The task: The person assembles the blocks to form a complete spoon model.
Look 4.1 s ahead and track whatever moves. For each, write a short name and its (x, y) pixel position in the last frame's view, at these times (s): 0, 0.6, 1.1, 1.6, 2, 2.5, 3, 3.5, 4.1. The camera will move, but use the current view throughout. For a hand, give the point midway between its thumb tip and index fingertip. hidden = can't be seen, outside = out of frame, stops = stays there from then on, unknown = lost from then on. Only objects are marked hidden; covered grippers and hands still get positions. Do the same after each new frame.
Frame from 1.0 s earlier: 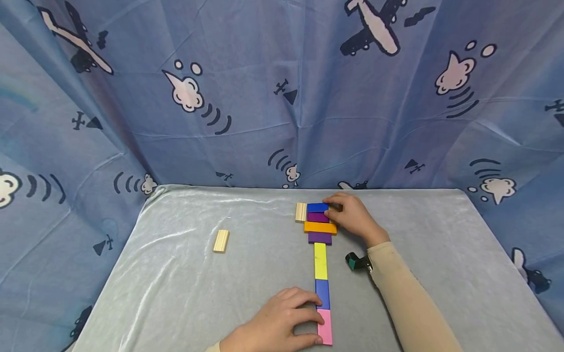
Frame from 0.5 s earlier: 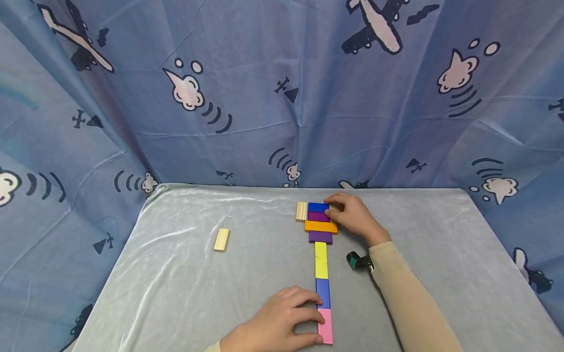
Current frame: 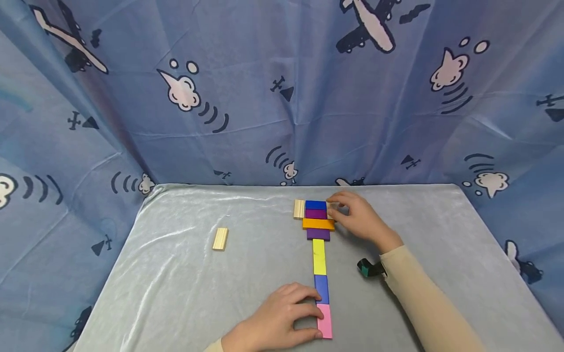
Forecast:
left hand: (336, 326) (337, 325) (336, 325) (336, 326) (332, 318) (276, 263) (241, 238) (236, 243) (233, 242)

